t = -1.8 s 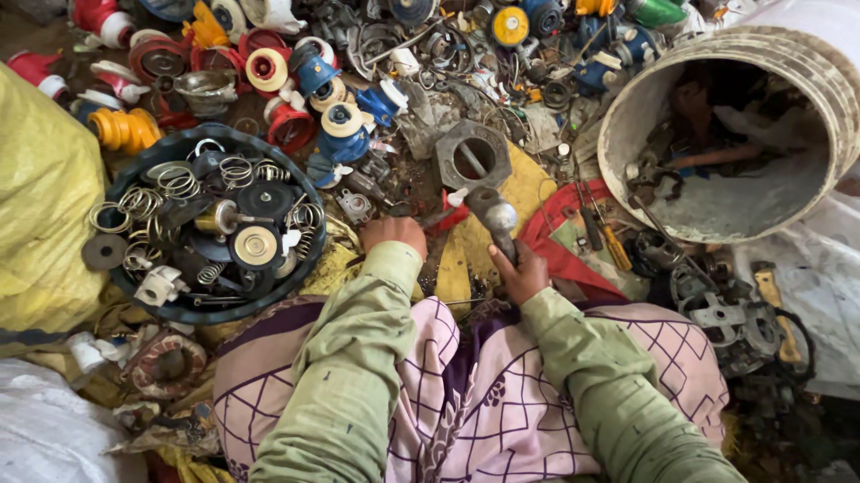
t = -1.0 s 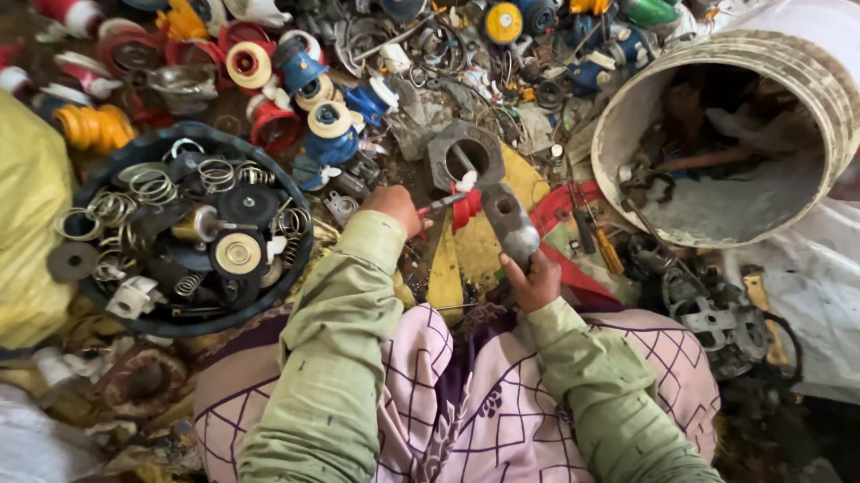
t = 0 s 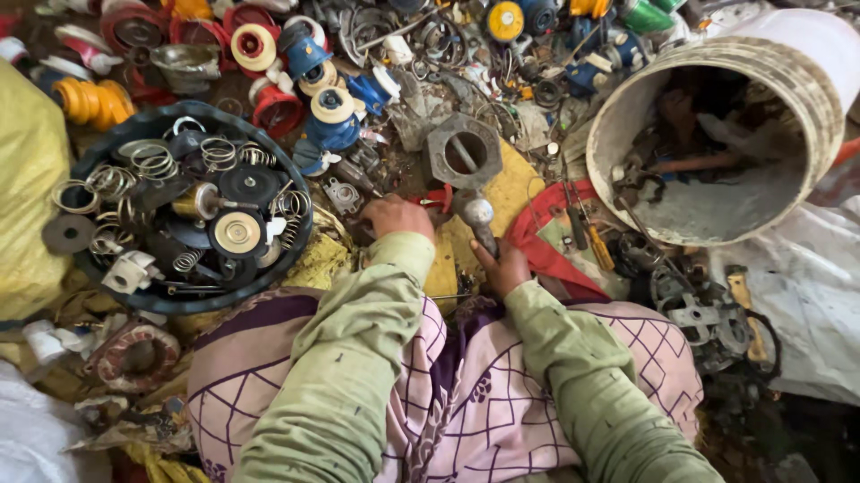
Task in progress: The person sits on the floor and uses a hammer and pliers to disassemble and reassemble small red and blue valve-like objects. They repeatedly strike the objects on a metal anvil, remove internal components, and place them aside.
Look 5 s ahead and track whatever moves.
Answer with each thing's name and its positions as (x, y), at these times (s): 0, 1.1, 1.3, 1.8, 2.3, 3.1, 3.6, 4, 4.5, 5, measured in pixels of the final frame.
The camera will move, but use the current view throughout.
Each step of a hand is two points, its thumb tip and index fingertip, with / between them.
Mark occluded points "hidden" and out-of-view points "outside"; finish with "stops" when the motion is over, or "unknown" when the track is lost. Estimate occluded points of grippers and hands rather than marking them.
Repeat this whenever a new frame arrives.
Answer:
steel hammer with dark handle: (478, 221) (515, 237) (515, 239) (518, 239) (523, 239) (522, 238) (523, 238) (521, 238) (534, 217) (447, 210)
red-handled pliers: (417, 201) (436, 291) stops
red valve with white knob: (439, 200) (405, 220) (406, 220) (425, 206) (434, 200) (430, 208) (431, 204) (407, 186) (417, 194) (415, 201)
left hand: (412, 217)/(398, 216) (393, 233)/(387, 225) (399, 227)/(398, 224) (423, 198)/(412, 195) (437, 211)/(428, 198) (437, 225)/(424, 205) (429, 195)/(421, 206) (407, 177)/(394, 184) (425, 214)/(405, 206) (419, 215)/(410, 211)
right hand: (470, 242)/(485, 252) (495, 227)/(497, 241) (493, 230)/(494, 242) (495, 230)/(497, 243) (501, 229)/(501, 240) (500, 231)/(500, 241) (500, 231)/(501, 242) (499, 230)/(500, 241) (507, 243)/(513, 241) (454, 243)/(466, 228)

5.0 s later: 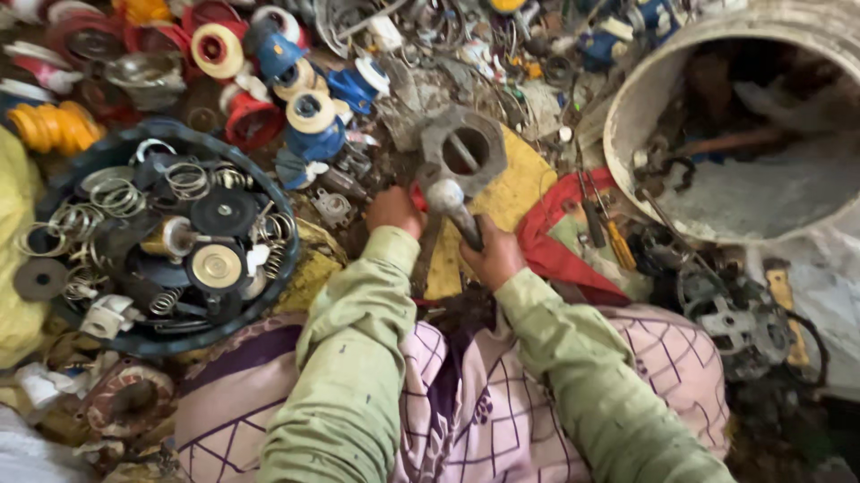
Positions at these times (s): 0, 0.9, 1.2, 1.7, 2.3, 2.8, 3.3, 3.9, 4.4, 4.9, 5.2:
steel hammer with dark handle: (451, 205) (520, 180) (452, 203) (493, 211) (488, 206) (576, 202) (541, 186) (541, 180) (486, 273) (492, 309) (492, 309)
red valve with white knob: (418, 196) (428, 192) (422, 193) (428, 193) (428, 194) (428, 195) (429, 195) (420, 192) (442, 231) (439, 277) (448, 281)
left hand: (422, 211)/(413, 207) (430, 208)/(413, 210) (431, 209)/(412, 210) (430, 208)/(411, 210) (428, 206)/(410, 211) (429, 210)/(413, 214) (434, 208)/(416, 212) (430, 205)/(408, 206) (436, 276)/(469, 232) (456, 317)/(448, 300) (459, 318)/(449, 288)
right hand: (461, 240)/(473, 223) (515, 216)/(511, 230) (457, 228)/(478, 234) (481, 221)/(484, 204) (468, 215)/(479, 203) (537, 236)/(526, 230) (524, 222)/(520, 234) (530, 204)/(527, 221) (466, 288)/(486, 286) (479, 260)/(478, 266) (465, 261)/(477, 277)

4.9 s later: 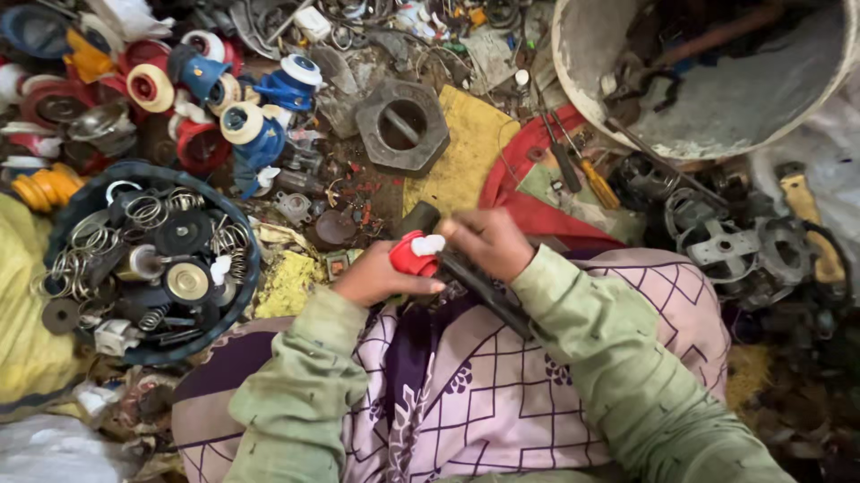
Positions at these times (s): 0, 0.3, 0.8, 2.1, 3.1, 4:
red valve with white knob: (415, 254) (426, 256) (431, 259) (417, 257) (431, 251) (434, 247)
left hand: (436, 290)/(430, 273) (441, 290)/(432, 262) (442, 287)/(434, 267) (412, 220)/(426, 242) (420, 216)/(406, 242) (418, 214)/(408, 241)
right hand: (447, 229)/(452, 235) (436, 233)/(456, 246) (435, 241)/(452, 254) (442, 235)/(448, 229) (456, 221)/(464, 246) (461, 213)/(465, 229)

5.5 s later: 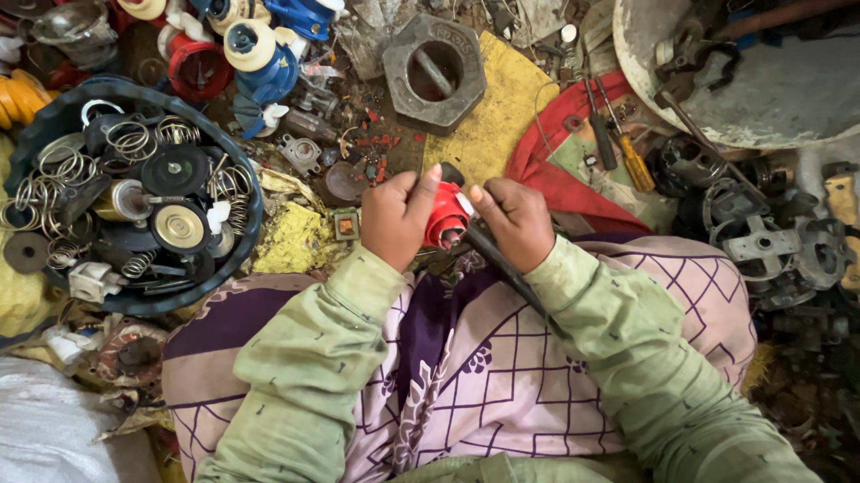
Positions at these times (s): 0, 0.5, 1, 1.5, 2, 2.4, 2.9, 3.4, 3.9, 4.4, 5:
red valve with white knob: (447, 215) (450, 214) (442, 227) (440, 213) (455, 211) (457, 211) (440, 214) (453, 213) (456, 201) (464, 195) (474, 153)
left hand: (436, 171)/(423, 200) (436, 173)/(424, 201) (439, 183)/(451, 200) (424, 166)/(422, 195) (450, 182)/(428, 204) (450, 181)/(430, 206) (421, 164)/(440, 186) (443, 182)/(422, 210) (434, 175)/(443, 191) (415, 188)/(413, 190) (396, 244)/(390, 235)
right hand: (472, 189)/(487, 207) (480, 187)/(488, 207) (479, 209)/(484, 209) (478, 184)/(479, 186) (478, 185)/(473, 185) (479, 193)/(475, 183) (476, 194)/(474, 188) (475, 190)/(484, 198) (490, 172)/(492, 191) (500, 158)/(492, 168) (529, 131)/(518, 136)

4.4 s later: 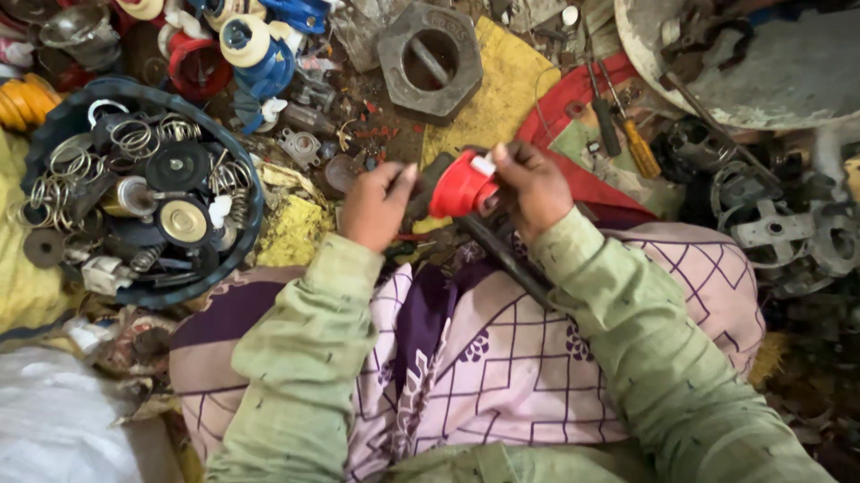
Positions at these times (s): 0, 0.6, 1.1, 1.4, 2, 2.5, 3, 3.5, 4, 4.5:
red-handled pliers: hidden hidden (346, 198) (400, 209) (427, 217) (424, 203) (428, 205) (407, 178) (441, 199) (440, 195)
red valve with white knob: (465, 185) (476, 142) (491, 142) (496, 150) (486, 141) (469, 139) (494, 125) (535, 124) (535, 124) (543, 120)
small metal valve core: hidden hidden hidden (524, 162) (515, 150) (494, 146) (504, 142) hidden hidden hidden
left hand: (416, 179)/(415, 181) (402, 236)/(396, 227) (350, 229)/(327, 223) (408, 243)/(381, 240) (437, 264)/(438, 234) (436, 233)/(428, 212) (438, 255)/(443, 220) (426, 224)/(425, 192) (452, 249)/(454, 216) (437, 253)/(436, 197)
right hand: (501, 147)/(493, 157) (532, 118)/(521, 124) (548, 113)/(531, 122) (547, 114)/(530, 122) (535, 127)/(507, 131) (519, 137)/(499, 139) (517, 139)/(502, 144) (629, 87)/(639, 93) (545, 118)/(569, 104) (528, 124)/(553, 108)

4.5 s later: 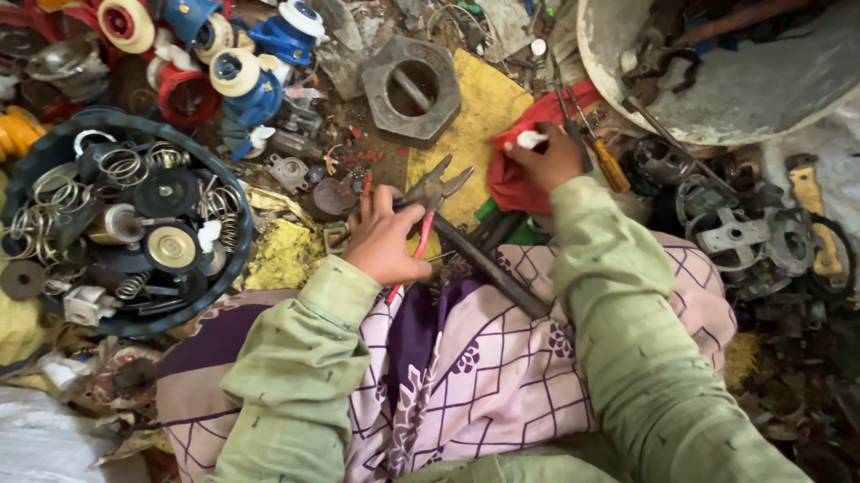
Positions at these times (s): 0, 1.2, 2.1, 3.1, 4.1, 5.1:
steel hammer with dark handle: (470, 254) (470, 254) (450, 233) (436, 241) (446, 196) (563, 236)
red-handled pliers: (425, 215) (426, 230) (381, 201) (391, 173) (417, 168) (415, 169)
red valve with white knob: (519, 142) (478, 182) (420, 146) (413, 127) (431, 135) (431, 137)
left hand: (424, 272)/(421, 217) (414, 257)/(401, 231) (363, 222)/(361, 204) (380, 197)/(367, 191) (410, 184)/(391, 181) (407, 182)/(390, 179)
right hand: (505, 146)/(528, 131) (476, 167)/(491, 194) (437, 244)/(463, 246) (463, 228)/(476, 242) (500, 215)/(509, 182) (566, 191)/(568, 178)

